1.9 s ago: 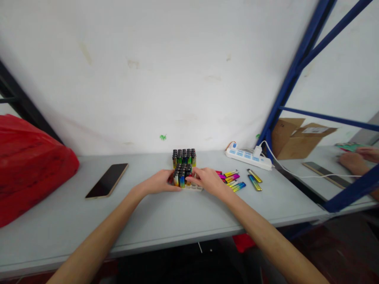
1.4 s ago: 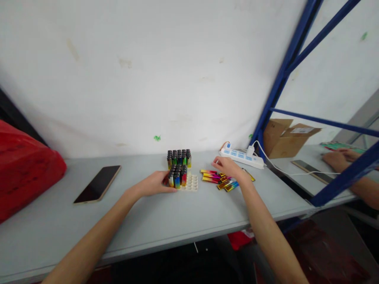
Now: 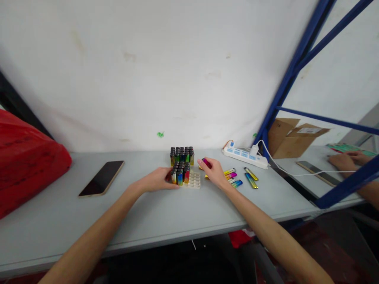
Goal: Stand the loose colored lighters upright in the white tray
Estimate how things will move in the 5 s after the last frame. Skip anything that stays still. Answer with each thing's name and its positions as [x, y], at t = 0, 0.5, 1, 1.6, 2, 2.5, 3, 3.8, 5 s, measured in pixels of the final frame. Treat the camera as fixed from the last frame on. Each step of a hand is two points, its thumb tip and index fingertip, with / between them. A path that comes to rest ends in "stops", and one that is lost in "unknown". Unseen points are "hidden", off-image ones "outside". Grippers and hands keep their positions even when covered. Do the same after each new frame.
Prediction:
magenta and gold lighter: [207, 164] [202, 165] [193, 172] [188, 177] stops
silver and gold lighter: [229, 171] [229, 171] [229, 171] [229, 171] [229, 171] [229, 171] [229, 171] [219, 159] [210, 163]
right hand: [199, 161]/[206, 169] [196, 164]/[198, 171] [188, 173]/[193, 178] [185, 182]/[186, 179] [184, 181]/[188, 178] [191, 175]/[198, 179] [231, 168]/[228, 164] [220, 158]/[221, 156] [204, 162]/[209, 171]

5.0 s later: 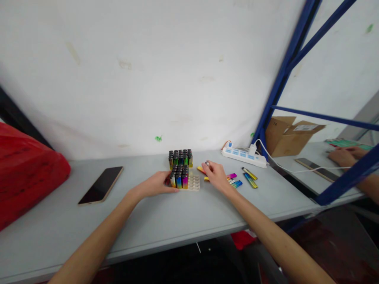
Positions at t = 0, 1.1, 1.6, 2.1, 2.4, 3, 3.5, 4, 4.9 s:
silver and gold lighter: [208, 165] [192, 173] stops
magenta and gold lighter: [232, 177] [232, 177] [227, 172] [223, 169] [221, 167] [212, 161] [207, 167] [204, 171] [201, 170]
right hand: [202, 164]/[207, 173] [191, 174]/[192, 175] [222, 162]/[219, 163] [220, 168]/[220, 166] [220, 169]/[218, 163] [208, 164]/[207, 160] [201, 166]/[202, 169] [200, 171]/[203, 177] [195, 170]/[198, 174]

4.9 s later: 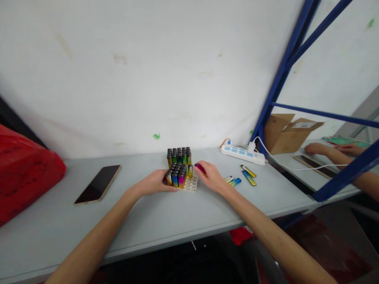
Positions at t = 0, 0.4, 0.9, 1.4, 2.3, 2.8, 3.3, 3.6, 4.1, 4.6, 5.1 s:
magenta and gold lighter: [200, 168] [195, 171] [190, 173] [190, 172] [190, 172] [190, 172] [190, 172] [190, 172] hidden hidden hidden
red and gold lighter: hidden hidden hidden [203, 170] [210, 161] [205, 168] [203, 166] [202, 169] [191, 174] [188, 175] [188, 173]
right hand: [194, 168]/[197, 172] [193, 169]/[198, 176] [190, 175]/[198, 178] [203, 171]/[205, 171] [209, 154]/[206, 158] [202, 160]/[207, 174] [203, 159]/[197, 167] [195, 168]/[197, 170] [188, 174]/[191, 173] [184, 179]/[187, 175] [186, 181]/[194, 181]

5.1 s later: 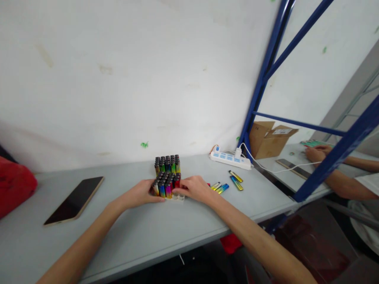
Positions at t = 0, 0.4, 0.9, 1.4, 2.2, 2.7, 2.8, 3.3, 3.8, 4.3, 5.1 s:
red and gold lighter: [200, 185] [200, 185] [200, 185] [200, 185] [187, 184] [187, 185] [188, 184] [193, 181] stops
silver and gold lighter: [216, 186] [216, 186] [216, 186] [211, 187] [196, 184] [195, 186] [194, 185] [200, 184] stops
blue and gold lighter: [222, 189] [222, 189] [222, 189] [216, 190] hidden hidden hidden hidden hidden [205, 182] [205, 182]
silver and gold lighter: [236, 176] [238, 179] [239, 182] [224, 183] hidden hidden hidden [206, 171] [207, 172] [208, 172] [190, 161]
blue and gold lighter: [236, 183] [237, 185] [237, 187] [219, 189] hidden hidden hidden hidden hidden [210, 182] [210, 182]
right hand: [174, 190]/[183, 190] [223, 172]/[221, 171] [241, 191]/[237, 186] [213, 194]/[214, 178] [196, 190]/[191, 181] [190, 195]/[184, 177] [189, 195]/[182, 177] [193, 190]/[190, 176] [194, 192]/[191, 176] [207, 168]/[208, 164] [186, 161]/[186, 167]

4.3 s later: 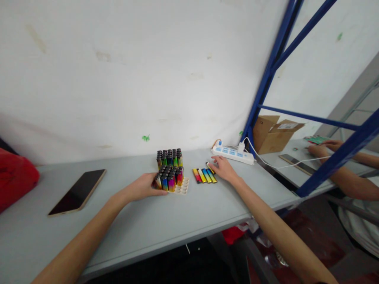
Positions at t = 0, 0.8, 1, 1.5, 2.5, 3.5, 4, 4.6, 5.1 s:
silver and gold lighter: [210, 166] [192, 155] [197, 158] [195, 159] [180, 184] stops
blue and gold lighter: [211, 176] [211, 176] [211, 176] [211, 176] [211, 176] [211, 176] [209, 158] [198, 166] [192, 167]
right hand: [209, 162]/[210, 159] [188, 155]/[188, 161] [192, 158]/[198, 168] [192, 160]/[194, 166] [176, 188]/[184, 187] [206, 168]/[209, 165] [207, 159]/[207, 160] [189, 164]/[197, 173] [187, 167]/[189, 174]

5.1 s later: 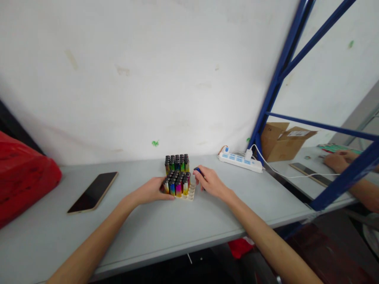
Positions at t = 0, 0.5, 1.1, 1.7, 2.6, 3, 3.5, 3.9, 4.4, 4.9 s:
silver and gold lighter: [206, 181] [206, 181] [206, 181] [206, 181] [206, 181] hidden hidden hidden [208, 181] [208, 167]
blue and gold lighter: [213, 182] [213, 182] [213, 182] [213, 182] [211, 166] [207, 172] [200, 171] [193, 177] stops
blue and gold lighter: [199, 172] [190, 182] [186, 188] stops
right hand: [194, 172]/[197, 179] [186, 184]/[191, 190] [183, 195]/[187, 189] [210, 169]/[211, 166] [203, 164]/[207, 172] [200, 170]/[206, 180] [196, 171]/[201, 179] [191, 181]/[195, 183] [207, 177]/[207, 170] [206, 166]/[204, 169]

